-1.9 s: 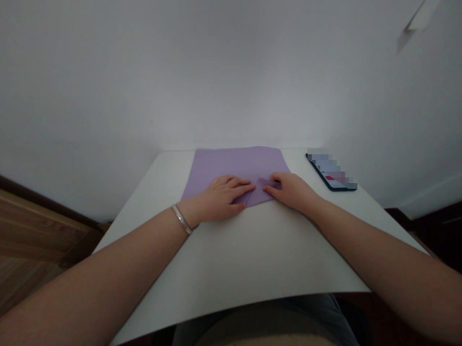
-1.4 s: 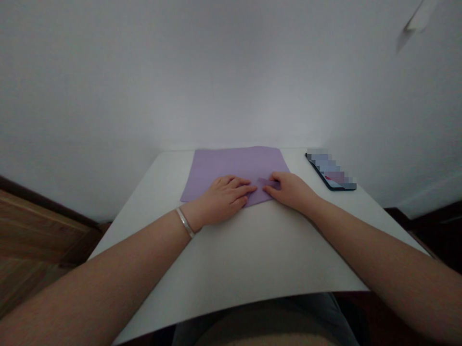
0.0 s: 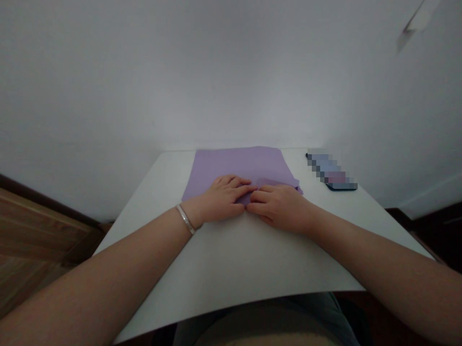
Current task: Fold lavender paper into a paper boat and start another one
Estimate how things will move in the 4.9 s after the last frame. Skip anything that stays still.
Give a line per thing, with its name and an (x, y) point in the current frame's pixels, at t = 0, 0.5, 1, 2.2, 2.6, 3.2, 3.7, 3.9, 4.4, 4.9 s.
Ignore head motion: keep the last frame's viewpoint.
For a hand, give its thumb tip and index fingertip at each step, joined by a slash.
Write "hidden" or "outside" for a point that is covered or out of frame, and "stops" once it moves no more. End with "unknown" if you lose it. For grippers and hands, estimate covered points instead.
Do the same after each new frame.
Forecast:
partly folded lavender paper sheet: (257, 187) (257, 187) (258, 188) (258, 187) (257, 179) (259, 175) (257, 174) stops
left hand: (243, 204)/(253, 193) (244, 203)/(254, 191) (244, 203)/(257, 188) (250, 207)/(256, 189) (253, 198)/(255, 191) (253, 192)/(248, 194) (247, 186)/(243, 190) (244, 184)/(239, 188) (240, 182)/(240, 185) (247, 181)/(247, 183)
right hand: (255, 212)/(249, 211) (261, 206)/(254, 208) (278, 195)/(274, 202) (299, 181)/(296, 186) (265, 198)/(259, 192) (264, 191)/(261, 192) (279, 182)/(270, 178) (285, 179)/(279, 178) (291, 172)/(284, 163) (267, 184)/(264, 186)

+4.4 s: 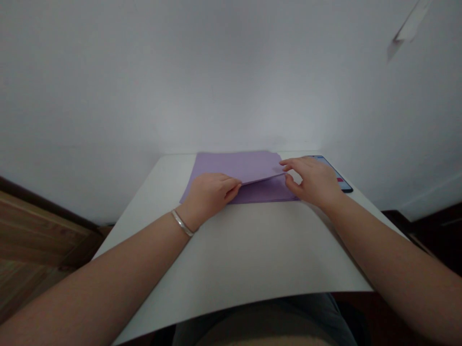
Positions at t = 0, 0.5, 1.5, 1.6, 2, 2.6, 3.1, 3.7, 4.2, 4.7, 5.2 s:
partly folded lavender paper sheet: (253, 173) (252, 175) (250, 175) (250, 174) (252, 174) (252, 147) (261, 168) (262, 186) (263, 190) stops
left hand: (238, 186)/(238, 188) (245, 185)/(244, 186) (226, 186)/(225, 188) (225, 184)/(225, 185) (239, 189)/(238, 191) (234, 166)/(236, 172) (237, 174)/(239, 168) (238, 185)/(242, 178) (242, 196)/(246, 194) (248, 215)/(252, 188) (248, 210)/(250, 188)
right hand: (288, 175)/(281, 166) (264, 187)/(261, 189) (279, 179)/(275, 180) (279, 178)/(276, 179) (274, 182)/(269, 173) (275, 179)/(279, 160) (287, 164)/(290, 161) (280, 175)/(282, 161) (280, 175)/(282, 160) (290, 179)/(275, 163) (288, 187)/(272, 182)

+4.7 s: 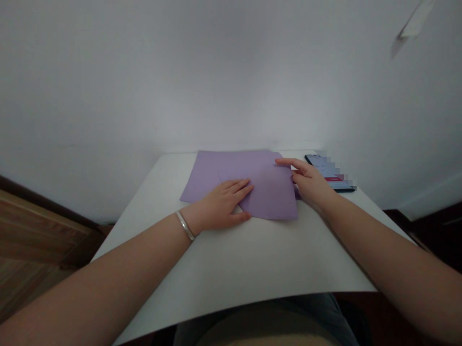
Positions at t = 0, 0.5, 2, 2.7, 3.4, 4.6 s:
right hand: (291, 179)/(276, 164) (289, 188)/(274, 182) (265, 193)/(272, 193) (267, 190)/(271, 191) stops

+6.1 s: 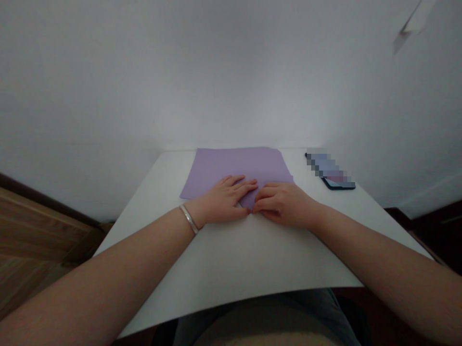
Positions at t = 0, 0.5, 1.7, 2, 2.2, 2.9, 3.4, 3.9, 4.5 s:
partly folded lavender paper sheet: (258, 187) (259, 188) (259, 190) (259, 190) (259, 190) (259, 185) (258, 183) (256, 180) (254, 178)
right hand: (260, 210)/(253, 214) (263, 209)/(259, 214) (294, 188)/(289, 196) (296, 187)/(290, 193) (298, 187)/(295, 192) (267, 202)/(266, 202) (267, 196)/(265, 197) (260, 198)/(256, 198) (286, 181)/(281, 182)

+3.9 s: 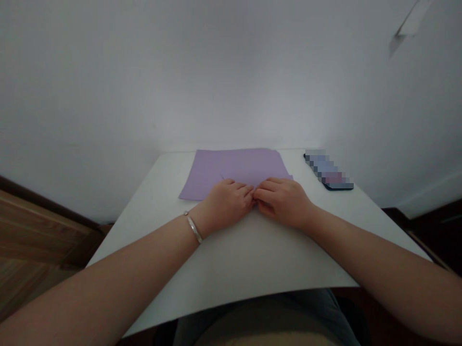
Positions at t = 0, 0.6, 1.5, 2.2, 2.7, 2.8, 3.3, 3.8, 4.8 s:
partly folded lavender paper sheet: (256, 183) (254, 180) (256, 177) (256, 176) (256, 174) (255, 172) (252, 161) (258, 177) (247, 194)
left hand: (253, 201)/(251, 199) (251, 197)/(254, 190) (244, 190)/(247, 189) (242, 188)/(243, 189) (246, 190)/(241, 186) (244, 186)/(240, 188) (239, 178)/(230, 172) (241, 181)/(244, 180) (227, 168)/(222, 156)
right hand: (260, 200)/(256, 201) (286, 183)/(281, 185) (272, 187)/(267, 185) (269, 186)/(267, 187) (275, 181)/(272, 182) (277, 180)/(271, 177) (278, 179)/(280, 154) (270, 192)/(265, 174) (283, 186)/(272, 162)

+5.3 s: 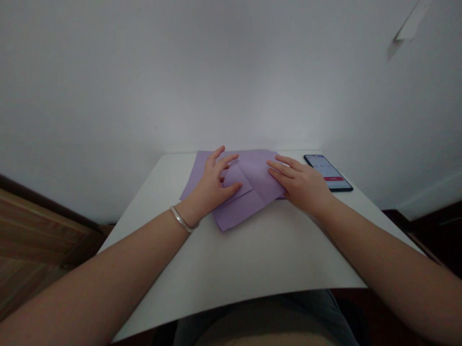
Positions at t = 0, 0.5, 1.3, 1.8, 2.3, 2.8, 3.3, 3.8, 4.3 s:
partly folded lavender paper sheet: (248, 188) (253, 186) (252, 186) (253, 187) (254, 189) (254, 194) (254, 196) stops
left hand: (240, 185)/(238, 158) (245, 203)/(250, 184) (246, 200)/(248, 190) (238, 189)/(237, 190) (240, 193)/(236, 194) (240, 194)/(234, 196) (238, 200)/(232, 199) stops
right hand: (281, 182)/(265, 174) (273, 195)/(265, 181) (266, 202)/(260, 188) (271, 190)/(265, 189) (275, 190)/(272, 190) (276, 190)/(278, 192) (281, 196)/(279, 195) (282, 199)/(272, 194) (256, 196)/(254, 195)

